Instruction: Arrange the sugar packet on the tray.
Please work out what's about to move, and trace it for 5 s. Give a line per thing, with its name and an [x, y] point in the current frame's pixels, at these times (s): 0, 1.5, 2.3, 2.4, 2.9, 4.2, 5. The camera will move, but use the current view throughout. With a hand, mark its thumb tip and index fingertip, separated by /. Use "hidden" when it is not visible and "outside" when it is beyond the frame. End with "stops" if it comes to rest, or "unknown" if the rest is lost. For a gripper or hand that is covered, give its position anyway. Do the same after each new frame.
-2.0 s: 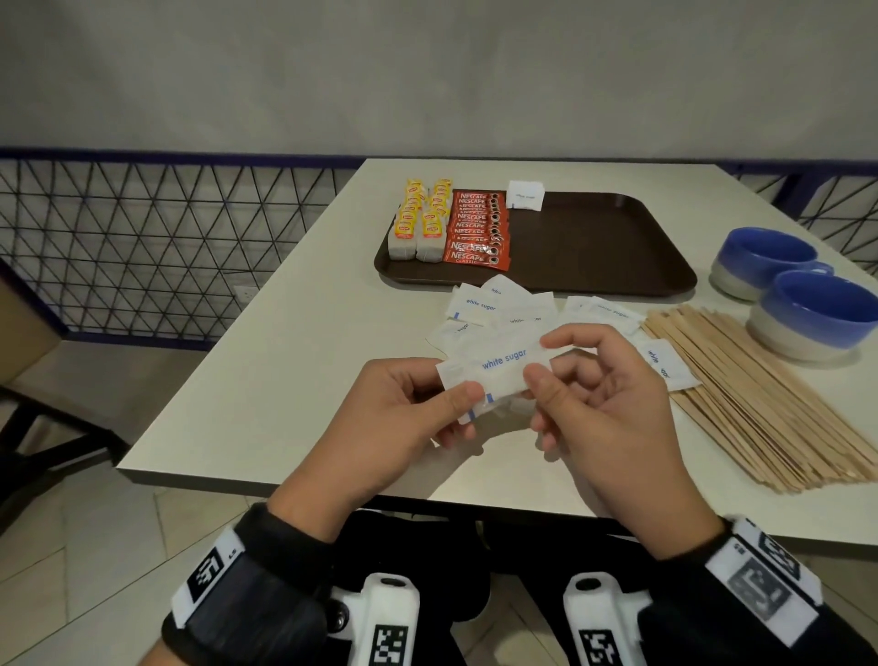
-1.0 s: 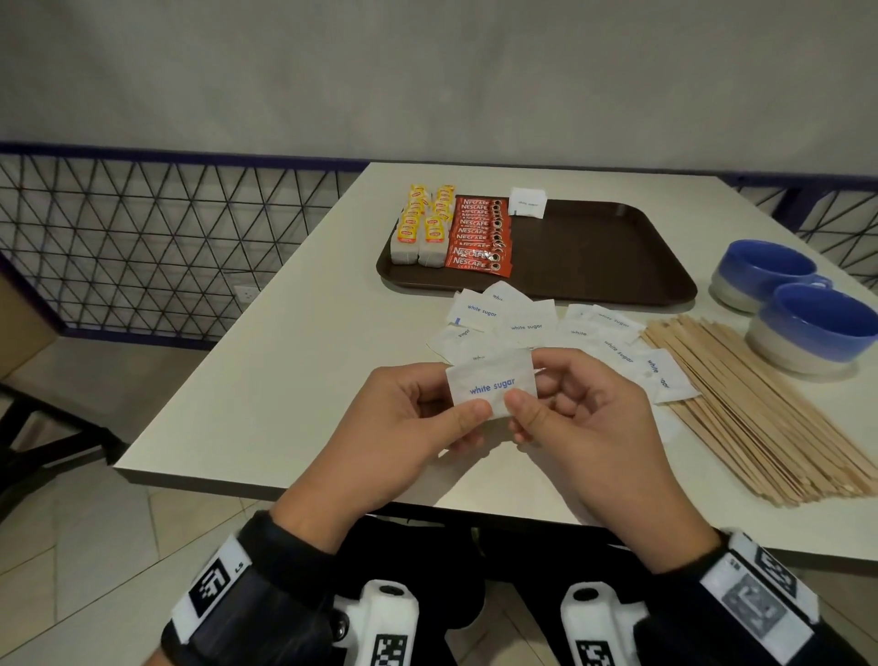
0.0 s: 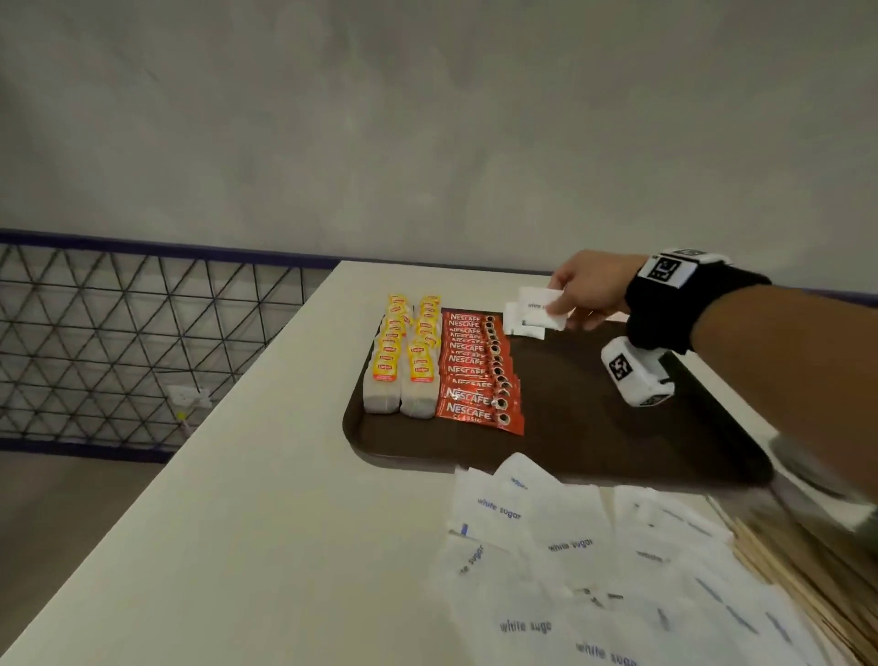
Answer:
small stack of white sugar packets: hidden hidden hidden hidden [550, 633] [490, 637] [543, 425]

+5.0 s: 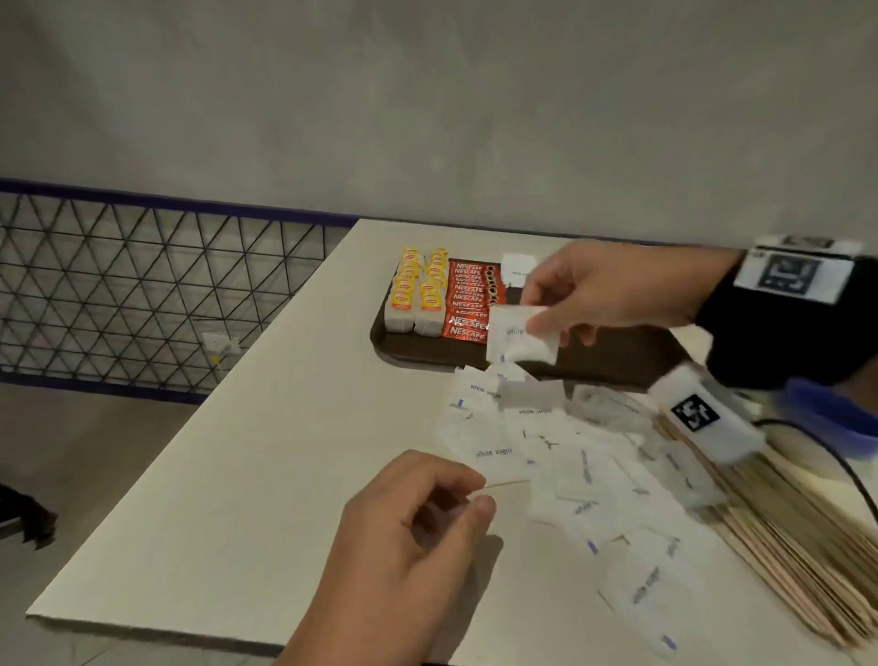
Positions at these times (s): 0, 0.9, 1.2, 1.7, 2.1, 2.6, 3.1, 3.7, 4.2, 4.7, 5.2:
small stack of white sugar packets: [521, 334] hidden hidden [531, 289] stops
small stack of white sugar packets: hidden hidden hidden [472, 430] [476, 448] [485, 408] [475, 484] [475, 499] [473, 512] [463, 532] [467, 521]

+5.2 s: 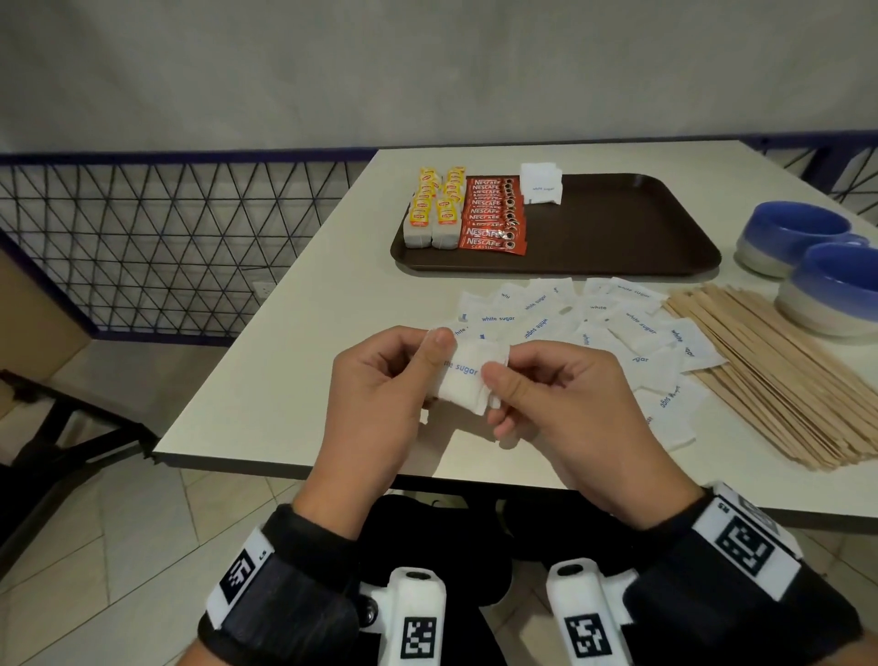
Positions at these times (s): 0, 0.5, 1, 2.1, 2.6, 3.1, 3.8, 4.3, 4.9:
small stack of white sugar packets: [471, 373] [490, 363] [497, 374] hidden hidden [541, 189] stops
small stack of white sugar packets: hidden hidden hidden hidden hidden [491, 340] [494, 327] [448, 349] [486, 349]
left hand: [442, 335]/[454, 359] [453, 341]/[466, 361] [486, 374]/[483, 377] unknown
right hand: [489, 370]/[484, 378] [524, 347]/[509, 367] [513, 379]/[518, 383] unknown

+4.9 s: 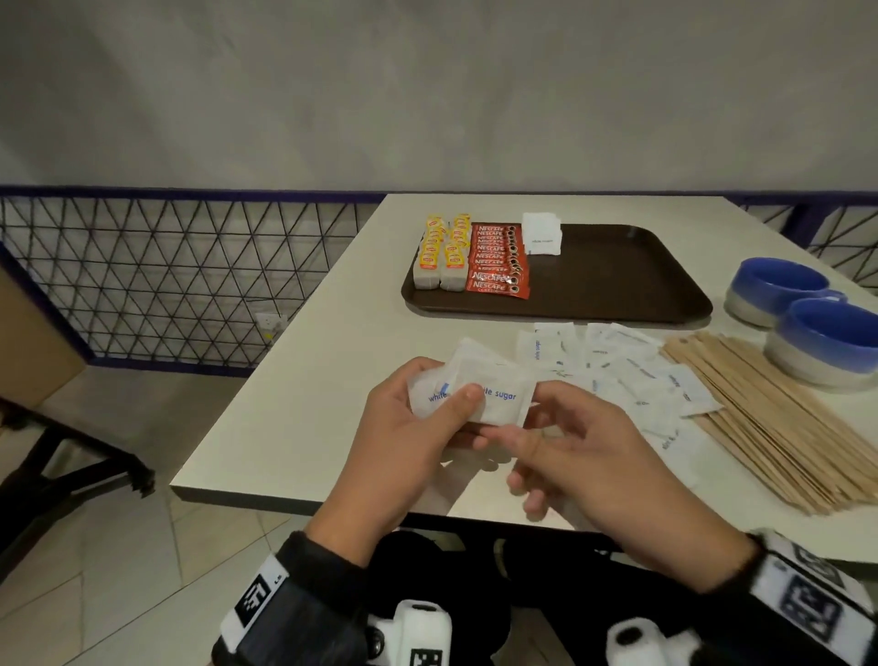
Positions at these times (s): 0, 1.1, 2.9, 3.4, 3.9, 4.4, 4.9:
small stack of white sugar packets: [490, 387] [492, 402] hidden hidden [543, 244] stops
white sugar packet: [432, 393] [451, 394] hidden hidden hidden [406, 364] [445, 376]
white sugar packet: hidden hidden [517, 416] [517, 416] [517, 416] [505, 380] [576, 378]
left hand: [474, 391]/[466, 394] [480, 411]/[497, 406] unknown
right hand: [498, 432]/[501, 408] [513, 403]/[509, 417] unknown

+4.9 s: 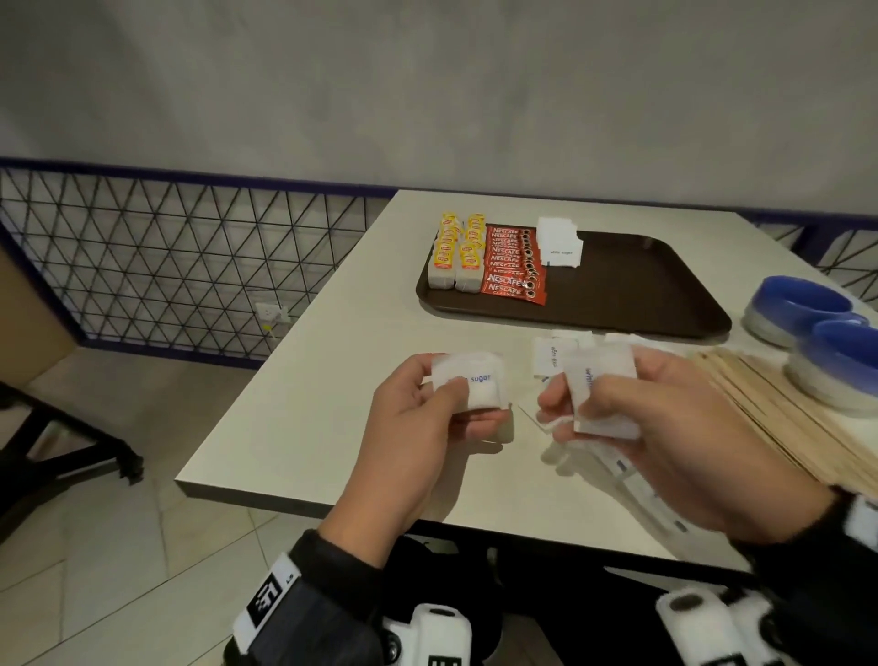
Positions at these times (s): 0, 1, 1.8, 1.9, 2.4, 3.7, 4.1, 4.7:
white sugar packet: [468, 380] [478, 391] [511, 404] [512, 407] [519, 409] hidden hidden hidden
white sugar packet: [599, 389] [511, 404] [509, 402] [508, 405] [514, 407] hidden hidden hidden
left hand: [460, 385]/[473, 369] [488, 393]/[507, 390] [492, 404]/[513, 401] [492, 403]/[514, 396] [497, 408]/[516, 397] unknown
right hand: [570, 407]/[553, 409] [527, 408]/[532, 429] [524, 409]/[531, 399] [522, 413]/[529, 402] [529, 416]/[526, 408] unknown

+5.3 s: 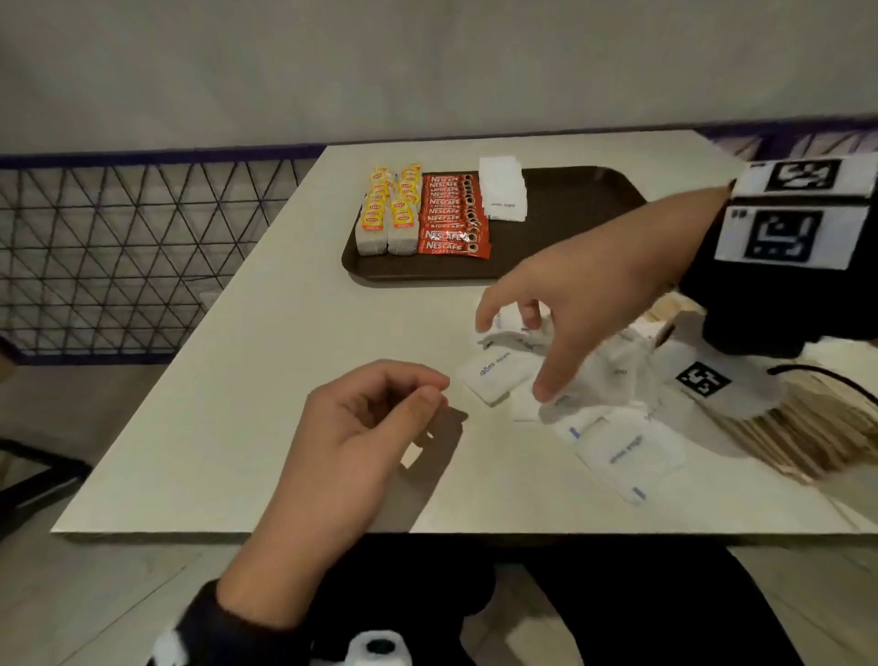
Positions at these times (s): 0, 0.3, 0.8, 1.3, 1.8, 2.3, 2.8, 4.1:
white sugar packet: [495, 369] [495, 369] [478, 382] [421, 385] [417, 372] [404, 362] [447, 374] [452, 386]
white sugar packet: hidden hidden hidden [486, 412] [493, 405] [448, 387] [451, 381] [453, 393]
left hand: [431, 397]/[449, 397] [420, 387]/[438, 386] [423, 390]/[442, 385] [436, 392]/[444, 370] [390, 373]/[406, 331] [412, 409]/[422, 352] [434, 421]/[455, 379] [428, 401]/[427, 341]
right hand: [532, 394]/[480, 332] [552, 433]/[488, 368] [509, 386]/[493, 388] [472, 389]/[441, 360] [513, 388]/[518, 380] [477, 411]/[474, 366] [478, 371]/[481, 398] [470, 373]/[481, 332]

